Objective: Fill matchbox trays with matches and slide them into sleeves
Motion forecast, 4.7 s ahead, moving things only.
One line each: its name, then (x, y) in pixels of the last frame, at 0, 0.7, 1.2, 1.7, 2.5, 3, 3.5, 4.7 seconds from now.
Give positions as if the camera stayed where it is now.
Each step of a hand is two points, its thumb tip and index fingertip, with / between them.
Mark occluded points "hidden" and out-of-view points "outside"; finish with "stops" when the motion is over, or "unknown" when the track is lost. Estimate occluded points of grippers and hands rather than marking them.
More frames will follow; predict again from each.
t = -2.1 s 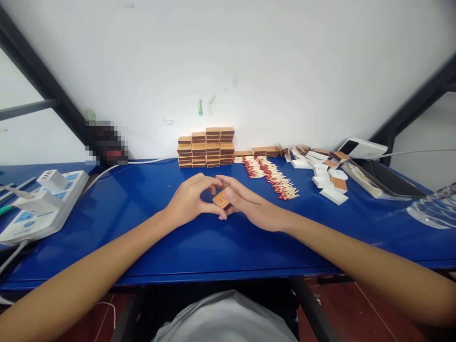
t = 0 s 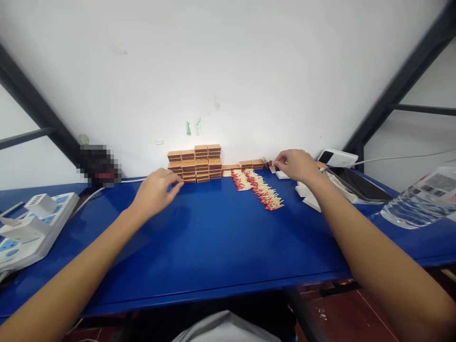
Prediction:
white matchbox tray: hidden (282, 169) (224, 214) (224, 216) (224, 217) (223, 218) (214, 214) (224, 221)
left hand: (184, 184)/(183, 185) (191, 201)/(191, 202) (216, 226)/(214, 206) (220, 227)/(217, 217) (221, 228)/(220, 211) (220, 228)/(220, 218) (212, 223)/(210, 213) (221, 230)/(222, 222)
right hand: (277, 162)/(277, 164) (284, 175)/(283, 177) (223, 219)/(222, 222) (283, 212)/(284, 204) (258, 206)/(265, 201) (261, 208)/(267, 205) (262, 204)/(265, 205) (230, 225)/(231, 226)

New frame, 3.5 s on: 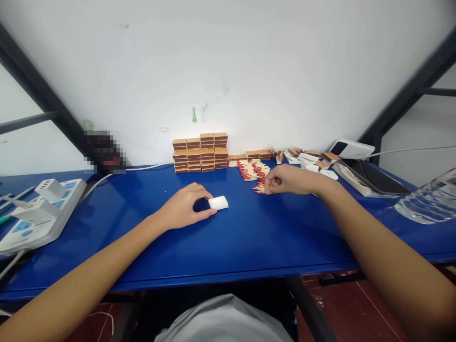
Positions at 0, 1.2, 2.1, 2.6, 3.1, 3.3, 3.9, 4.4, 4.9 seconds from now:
white matchbox tray: (219, 202) (229, 210) (224, 207) stops
left hand: (216, 211)/(214, 202) (226, 219)/(227, 211) (220, 215)/(221, 206) stops
right hand: (268, 194)/(271, 196) (235, 214)/(236, 215) (260, 195)/(268, 195) (264, 194)/(267, 194) (264, 193)/(266, 194) (263, 193)/(266, 193) (263, 193)/(266, 193) (256, 194)/(261, 194) (264, 200)/(279, 196)

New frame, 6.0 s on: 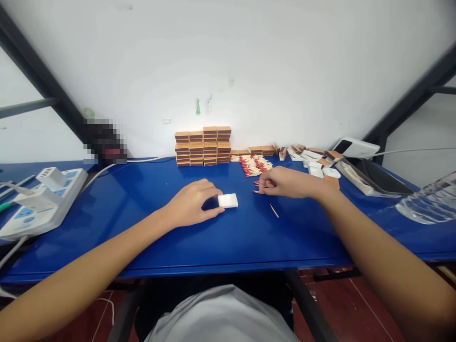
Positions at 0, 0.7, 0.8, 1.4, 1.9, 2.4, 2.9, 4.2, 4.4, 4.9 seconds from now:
small bunch of red-tipped matches: (259, 191) (231, 202) hidden hidden hidden hidden hidden hidden hidden hidden
small bunch of red-tipped matches: hidden hidden hidden (262, 194) (259, 185) (231, 196) hidden hidden hidden hidden
right hand: (258, 195)/(268, 195) (233, 203)/(235, 204) (242, 195)/(249, 200) (270, 199)/(271, 198) (263, 189)/(268, 190) (235, 196)/(237, 199) (243, 196)/(244, 197) (263, 184)/(268, 187) stops

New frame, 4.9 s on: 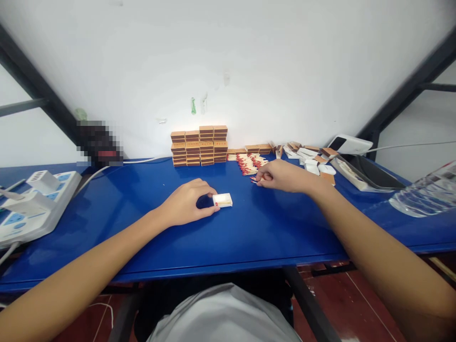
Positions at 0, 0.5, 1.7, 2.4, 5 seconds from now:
small bunch of red-tipped matches: (256, 181) (256, 181) (243, 193) (230, 196) hidden
right hand: (261, 183)/(264, 187) (259, 185)/(263, 188) (246, 197)/(252, 197) (236, 196)/(240, 199) (249, 185)/(256, 188)

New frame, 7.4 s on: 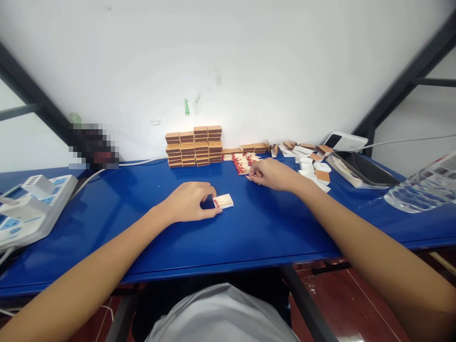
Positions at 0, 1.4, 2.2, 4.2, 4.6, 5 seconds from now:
right hand: (251, 177)/(254, 179) (250, 182)/(249, 182) (248, 187)/(253, 190) (257, 182)/(260, 185) (259, 183)/(260, 184) (255, 183)/(259, 186)

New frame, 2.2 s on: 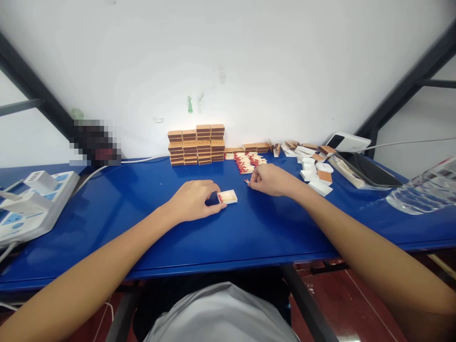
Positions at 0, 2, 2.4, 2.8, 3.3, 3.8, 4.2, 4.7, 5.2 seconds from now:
small bunch of red-tipped matches: hidden (252, 178) (251, 180) (251, 181) (239, 183) (230, 196) (227, 198) hidden hidden
right hand: (250, 186)/(255, 189) (259, 182)/(262, 185) (261, 183)/(261, 184) (257, 183)/(261, 186) (243, 185)/(249, 188) (239, 195)/(240, 197) (232, 194)/(237, 196) (232, 198)/(232, 201) (258, 181)/(263, 183)

